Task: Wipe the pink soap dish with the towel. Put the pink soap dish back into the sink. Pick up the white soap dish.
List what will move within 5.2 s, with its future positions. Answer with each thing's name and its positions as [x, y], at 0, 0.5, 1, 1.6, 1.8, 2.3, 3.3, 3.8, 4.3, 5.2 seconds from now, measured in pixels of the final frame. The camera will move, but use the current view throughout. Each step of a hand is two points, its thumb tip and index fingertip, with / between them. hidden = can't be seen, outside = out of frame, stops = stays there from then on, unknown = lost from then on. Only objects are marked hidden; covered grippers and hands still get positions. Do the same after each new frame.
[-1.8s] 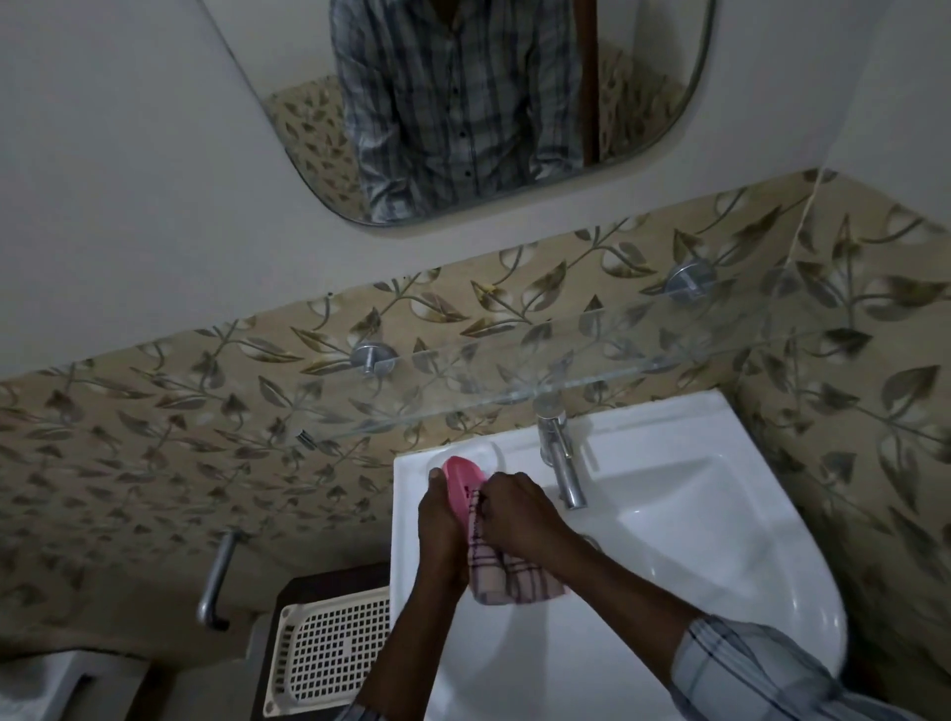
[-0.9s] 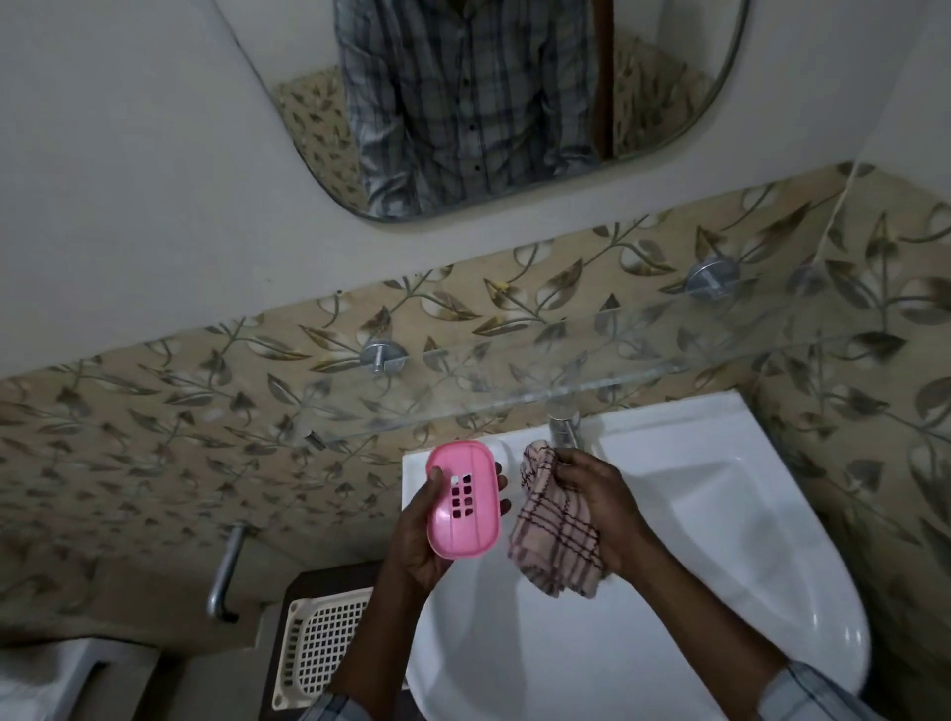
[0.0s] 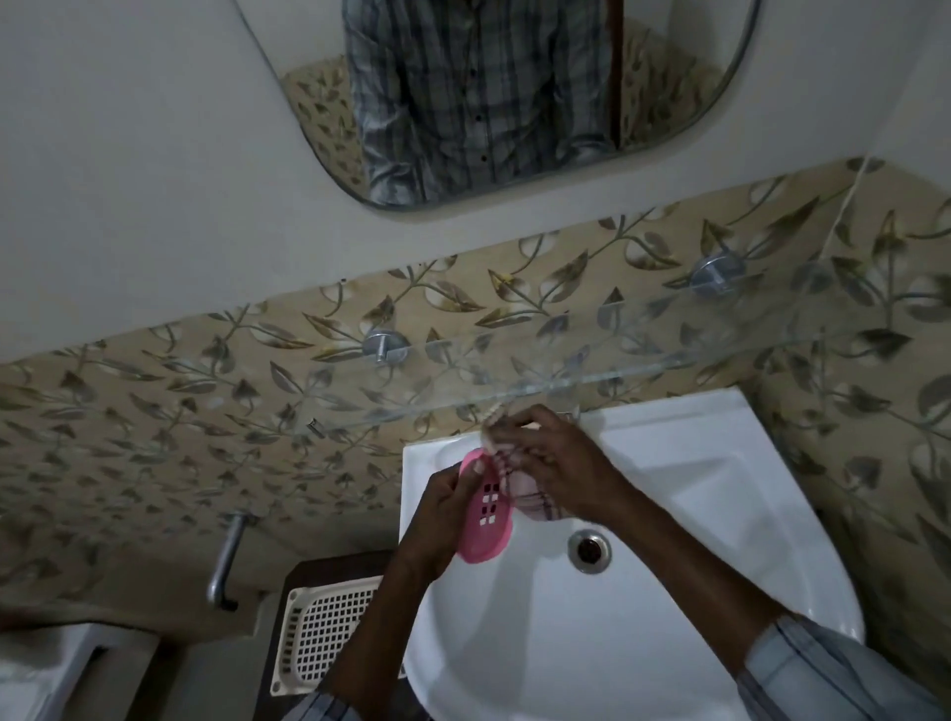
pink soap dish: [486, 507] [464, 471] [482, 497] [527, 524] [557, 530] [648, 437] stops
white soap dish with patterned label: [486, 458] [486, 458] [486, 458] [486, 458] [486, 458] [486, 458] [450, 471] [434, 516] [399, 511] [410, 483]
checkered towel: [523, 479] [513, 579] [540, 590] [582, 609] [603, 610] [690, 506] [673, 575] [538, 582] [527, 505] [486, 440]
left hand: [480, 456]/[503, 468] [439, 430]/[435, 410] [455, 486]/[458, 456] [517, 551]/[508, 539] [544, 544]/[519, 542] [540, 544]/[494, 556] [477, 490]/[483, 485] [452, 532]/[458, 523] [433, 512]/[434, 496] [452, 479]/[469, 482]
right hand: [513, 451]/[492, 424] [502, 508]/[489, 528] [517, 542]/[506, 515] [559, 524]/[567, 555] [591, 529]/[597, 564] [682, 430]/[690, 459] [645, 518]/[628, 554] [549, 541]/[531, 529] [606, 467]/[521, 456] [482, 442]/[466, 423]

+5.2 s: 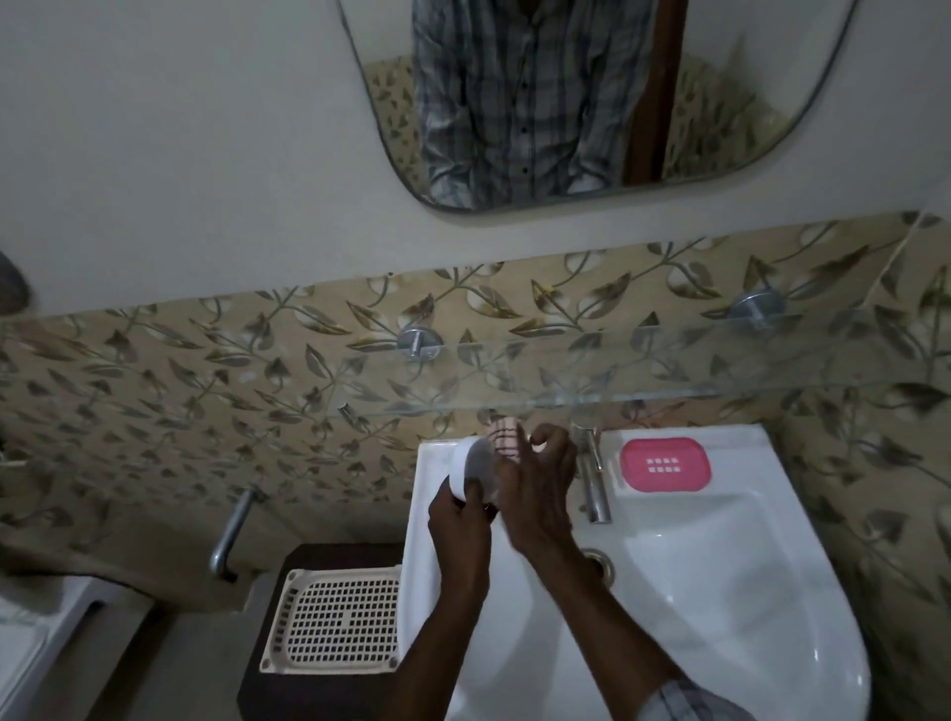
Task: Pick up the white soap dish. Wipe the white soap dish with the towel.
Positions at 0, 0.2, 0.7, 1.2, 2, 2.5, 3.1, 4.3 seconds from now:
white soap dish with patterned label: [475, 468] [473, 466] [484, 455] [455, 472] [485, 491] [508, 470] [497, 479] [526, 521]
checkered towel: [510, 444] [521, 450] [539, 444] [483, 469] [507, 475] [523, 477] [557, 464] [581, 588]
left hand: [470, 479]/[486, 484] [456, 482]/[473, 489] [482, 471]/[490, 477] [460, 432]/[514, 442] [503, 458]/[522, 462] [498, 428]/[545, 475] [497, 449]/[540, 458] [559, 518]/[532, 478]
right hand: [505, 446]/[492, 426] [526, 461]/[532, 441] [528, 448]/[528, 438] [483, 523]/[463, 481] [483, 532]/[495, 517] [510, 514]/[498, 505] [499, 528]/[507, 459] [538, 481]/[515, 491]

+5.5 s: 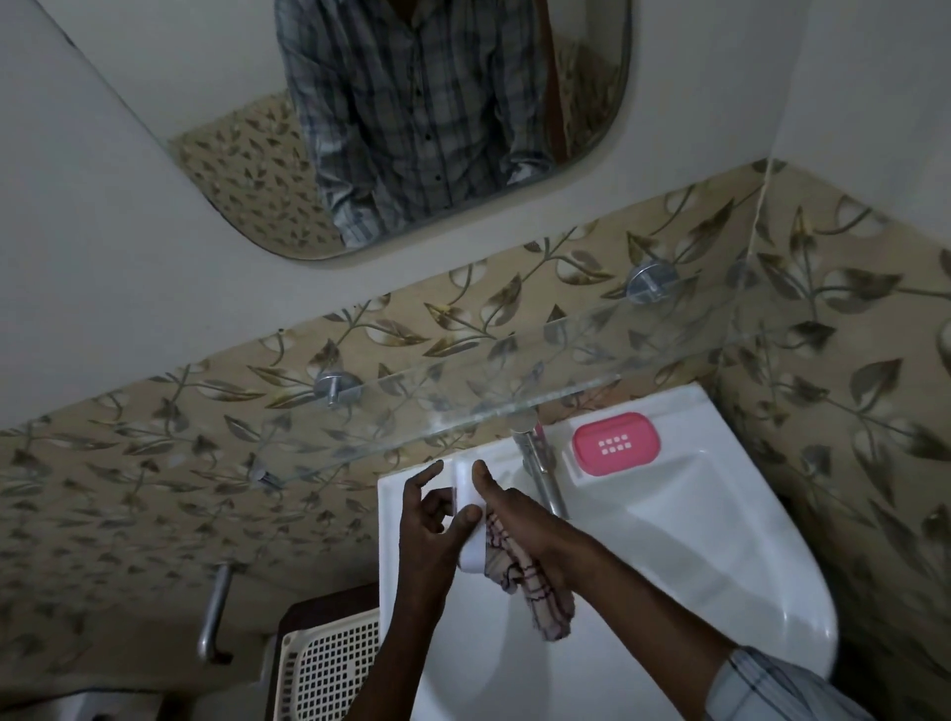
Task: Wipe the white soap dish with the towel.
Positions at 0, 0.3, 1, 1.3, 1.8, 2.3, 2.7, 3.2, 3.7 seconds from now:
white soap dish with patterned label: [471, 516] [489, 540] [479, 563] [475, 567] [465, 550] [466, 567] [460, 543] stops
checkered towel: [525, 571] [540, 543] [551, 581] [530, 592] [523, 575] [531, 589] [503, 571] [529, 583] [529, 619]
left hand: [482, 506]/[450, 465] [501, 557]/[463, 472] [474, 571]/[474, 544] [480, 586]/[481, 546] [462, 575]/[463, 531] [422, 544]/[467, 534] [432, 524]/[467, 518] [419, 515]/[471, 507] [421, 537]/[455, 524]
right hand: [470, 463]/[451, 517] [480, 492]/[487, 506] [500, 512]/[503, 537] [485, 523]/[467, 518] [485, 497]/[479, 513] [499, 505]/[485, 511] [487, 487]/[479, 497] [486, 504]/[478, 515] [511, 544]/[502, 555]

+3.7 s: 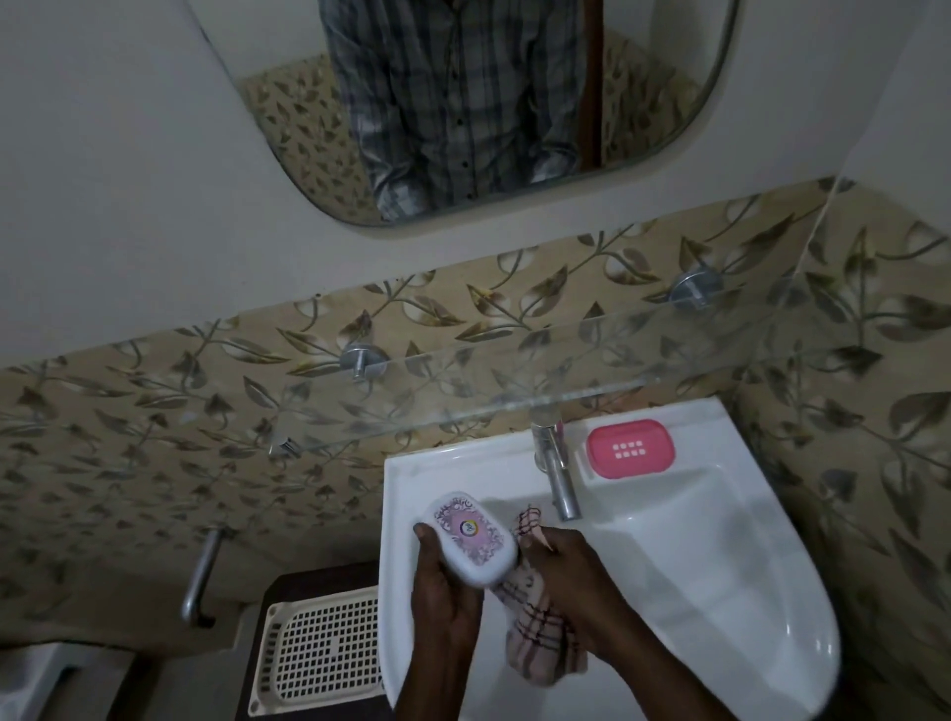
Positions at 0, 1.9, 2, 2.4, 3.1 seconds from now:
white soap dish with patterned label: [470, 537] hidden [469, 545] [466, 501] [455, 491]
checkered towel: [538, 612] [466, 485] [438, 483] [489, 583] [541, 573]
right hand: [525, 536]/[514, 546] [448, 516]/[446, 470] [448, 482]/[435, 463] [485, 480]/[473, 487] [458, 504]/[479, 486]

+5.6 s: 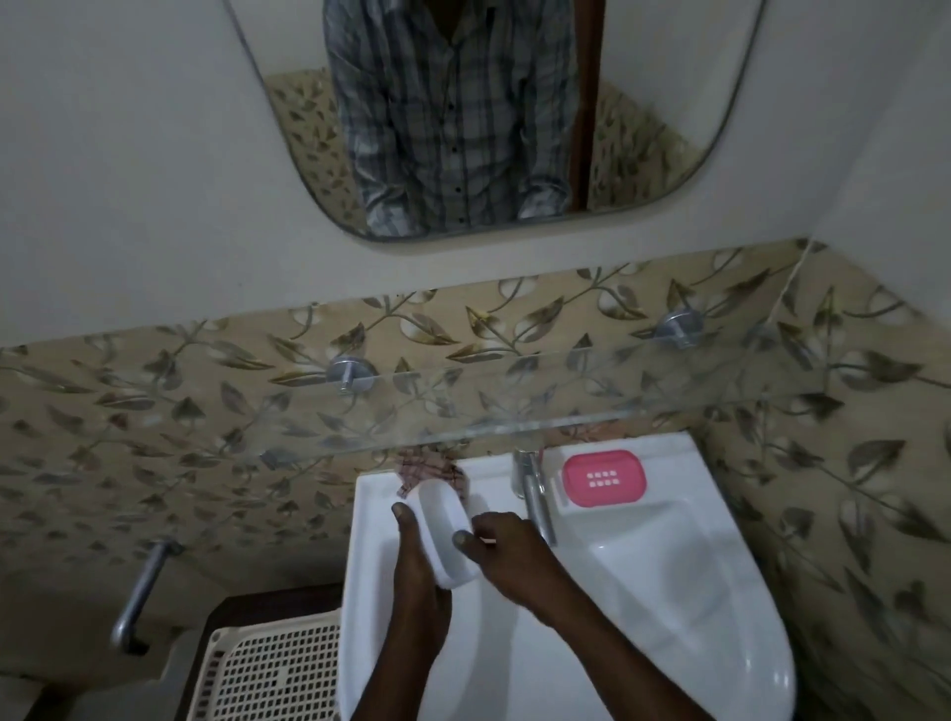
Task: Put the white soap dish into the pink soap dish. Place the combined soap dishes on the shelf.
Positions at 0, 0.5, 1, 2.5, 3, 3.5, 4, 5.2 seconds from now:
pink soap dish: [603, 479] [603, 479] [609, 483] [482, 491] [495, 492] [485, 485] [529, 524] [523, 405]
white soap dish with patterned label: [444, 532] [451, 526] [447, 514] [496, 433] [519, 449] [507, 452] [528, 475] [518, 371]
left hand: [405, 499]/[445, 506] [436, 506]/[458, 499] [452, 504]/[472, 492] [467, 460]/[459, 421] [497, 475]/[482, 421] [491, 467]/[477, 420] [465, 436]/[494, 448] [490, 358]/[472, 381]
right hand: [457, 530]/[469, 545] [618, 511]/[602, 444] [609, 526]/[621, 446] [495, 459]/[521, 381] [517, 469]/[538, 419] [496, 526]/[528, 423] [568, 530]/[544, 431] [535, 403]/[547, 343]

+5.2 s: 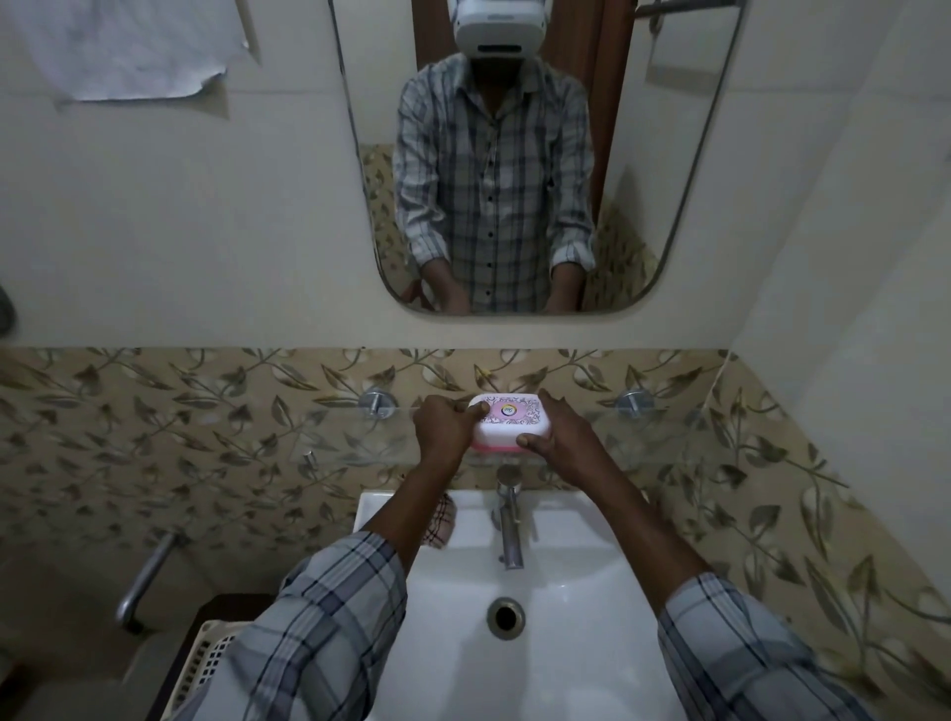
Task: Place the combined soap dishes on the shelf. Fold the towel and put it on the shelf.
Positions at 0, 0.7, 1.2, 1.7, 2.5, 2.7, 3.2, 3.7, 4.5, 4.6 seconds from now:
checkered towel: [438, 520] [438, 520] [438, 520] [412, 515] [429, 541] [439, 548] [456, 566] [475, 558] [496, 570] [487, 579]
left hand: [488, 405]/[472, 421] [380, 369]/[351, 329] [343, 443]/[329, 401] [372, 560]/[369, 540] [414, 517]/[425, 506] [422, 516]/[440, 502] [435, 614]/[436, 596] [424, 585]/[432, 575] [487, 537]/[484, 512] [485, 528]/[486, 511]
right hand: [517, 444]/[532, 399] [583, 412]/[587, 389] [436, 487]/[437, 440] [411, 501]/[415, 485] [440, 538]/[440, 497] [448, 546]/[453, 474] [474, 511]/[461, 514] [517, 533]/[505, 526] [489, 497]/[475, 520] [484, 518]/[472, 514]

